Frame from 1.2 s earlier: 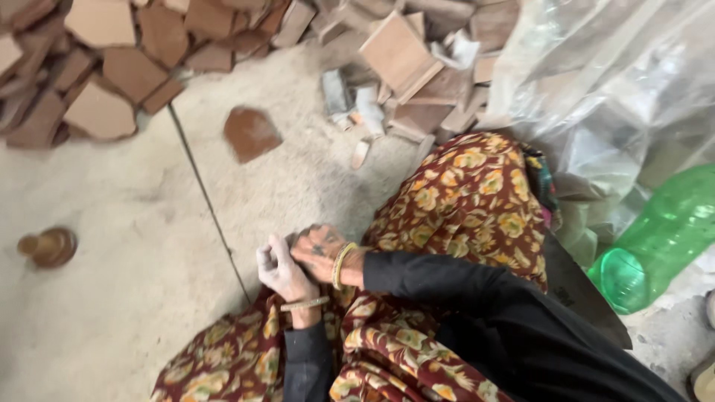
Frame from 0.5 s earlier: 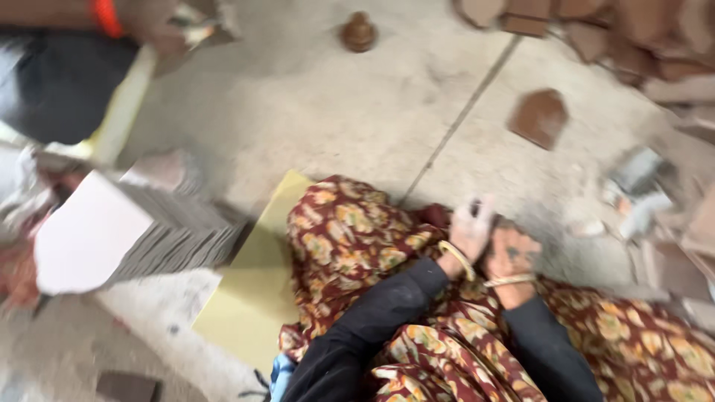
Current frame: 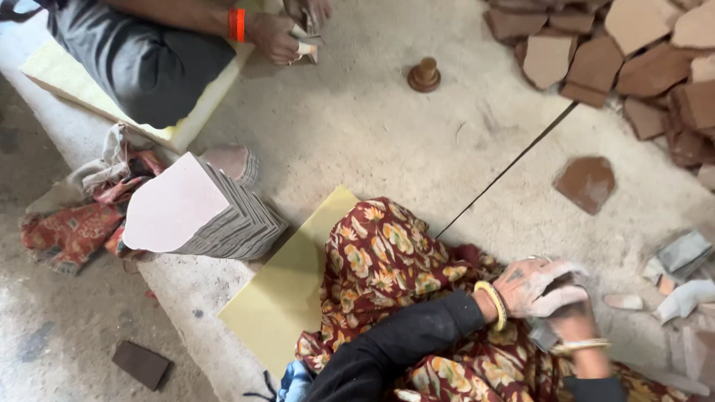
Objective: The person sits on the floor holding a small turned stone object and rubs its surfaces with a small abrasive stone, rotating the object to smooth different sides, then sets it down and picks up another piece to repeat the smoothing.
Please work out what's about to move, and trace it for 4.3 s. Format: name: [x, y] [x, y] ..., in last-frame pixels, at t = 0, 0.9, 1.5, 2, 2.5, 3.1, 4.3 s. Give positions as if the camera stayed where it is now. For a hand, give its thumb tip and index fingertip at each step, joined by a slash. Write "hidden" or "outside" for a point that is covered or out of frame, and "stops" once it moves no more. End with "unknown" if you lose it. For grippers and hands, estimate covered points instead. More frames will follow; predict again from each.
turned brown stone knob: [509, 264] [507, 270] [508, 279] [514, 276] [522, 293] [528, 283] [523, 271]
folded grey sandpaper piece: [544, 333] hidden hidden hidden [539, 365] hidden [548, 319]
left hand: [568, 297]/[571, 282] [531, 271]/[525, 271] [510, 257]/[524, 271] [516, 251]/[534, 260] [529, 277]/[535, 271] [525, 259]/[528, 259] [521, 259]/[532, 257]
right hand: [539, 289]/[541, 284] [503, 298]/[511, 278] [493, 298]/[500, 285] [524, 285]/[523, 276] [517, 322]/[509, 300] [541, 271]/[552, 278] [505, 279]/[513, 266]

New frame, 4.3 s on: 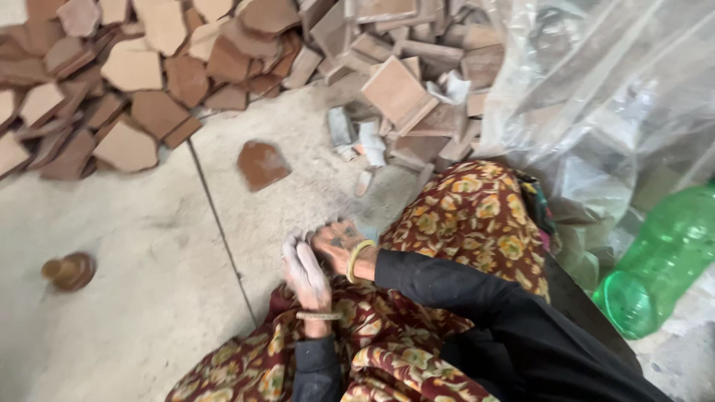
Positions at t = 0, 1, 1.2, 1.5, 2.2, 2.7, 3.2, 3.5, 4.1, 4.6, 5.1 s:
turned brown stone knob: [312, 247] [310, 260] [326, 257] [298, 259] [298, 251] [306, 230] [308, 246] [290, 242] [273, 253] [273, 239] [294, 242]
folded grey sandpaper piece: [365, 233] [365, 238] [366, 238] [367, 238] [362, 236] [371, 213] [360, 218] [353, 222] [358, 254] [327, 238] [273, 213]
left hand: [299, 247]/[303, 234] [290, 253]/[301, 251] [318, 264]/[314, 256] [278, 251]/[296, 241] [271, 242]/[291, 237] [308, 220]/[300, 214] [307, 252]/[295, 230] [274, 229]/[287, 221] [237, 261]/[266, 236] [229, 237]/[252, 225] [269, 227]/[290, 216]
right hand: [323, 256]/[314, 244] [317, 265]/[324, 259] [329, 269]/[321, 261] [333, 258]/[318, 252] [323, 254]/[309, 241] [324, 240]/[317, 228] [307, 261]/[293, 247] [311, 243]/[307, 236] [328, 243]/[322, 239] [291, 227]/[293, 198] [279, 259]/[274, 220]

